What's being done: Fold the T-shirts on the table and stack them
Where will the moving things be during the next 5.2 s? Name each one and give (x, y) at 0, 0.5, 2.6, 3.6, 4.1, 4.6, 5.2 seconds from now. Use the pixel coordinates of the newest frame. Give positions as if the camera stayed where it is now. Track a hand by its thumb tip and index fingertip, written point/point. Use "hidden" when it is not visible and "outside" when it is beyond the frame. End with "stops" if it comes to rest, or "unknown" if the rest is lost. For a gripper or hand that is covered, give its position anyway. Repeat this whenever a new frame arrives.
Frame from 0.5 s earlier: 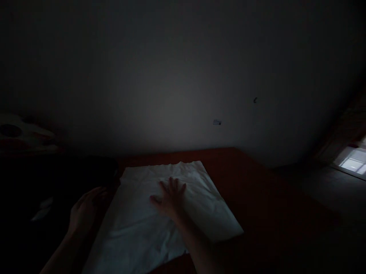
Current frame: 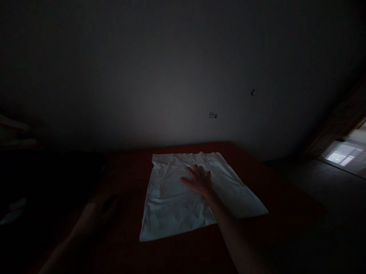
white T-shirt: (194, 190) hidden (240, 178) (229, 178) stops
black T-shirt: outside outside outside outside outside outside (160, 194)
left hand: (117, 200)/(118, 197) (124, 202)/(126, 199) (122, 202)/(122, 204) (117, 203)/(123, 198) (15, 182)/outside outside (158, 213)/(161, 185)

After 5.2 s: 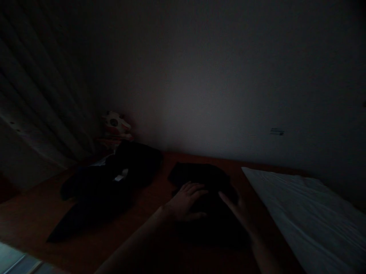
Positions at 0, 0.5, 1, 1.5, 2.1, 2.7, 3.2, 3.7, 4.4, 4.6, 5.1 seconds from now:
black T-shirt: (207, 202) (208, 207) (191, 203) (202, 204) (203, 214) (208, 213) (212, 213) (208, 219) (206, 220) (208, 222) (211, 214)
left hand: (205, 219)/(210, 193) (174, 177)/(174, 178) (190, 194)/(192, 182) (188, 195)/(182, 185) (187, 195)/(192, 196) (192, 208)/(189, 185) (198, 217)/(196, 216) (191, 206)/(195, 194) (167, 172)/(174, 171) (178, 181)/(178, 179) (172, 176)/(172, 182)
right hand: (221, 191)/(226, 183) (229, 195)/(228, 187) (206, 208)/(209, 196) (241, 191)/(244, 184) (209, 206)/(213, 184) (229, 191)/(224, 189) (223, 193)/(220, 187) unknown

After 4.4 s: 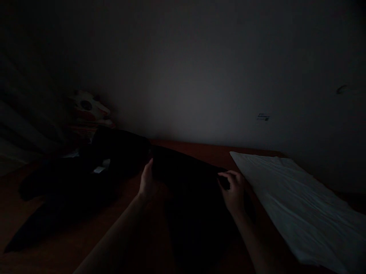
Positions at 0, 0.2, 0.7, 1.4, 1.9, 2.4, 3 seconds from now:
black T-shirt: (197, 204) (199, 206) (201, 198) (206, 189) (197, 217) (193, 169) (193, 169)
left hand: (154, 160)/(162, 159) (167, 169)/(167, 167) (161, 164)/(161, 170) (152, 170)/(145, 169) (114, 195)/(124, 187) (162, 171)/(160, 175) (166, 177)/(170, 177)
right hand: (219, 177)/(218, 175) (210, 183)/(208, 183) (194, 259)/(187, 231) (272, 189)/(258, 184) (275, 210)/(264, 216) (227, 174)/(231, 171) (223, 183)/(224, 187)

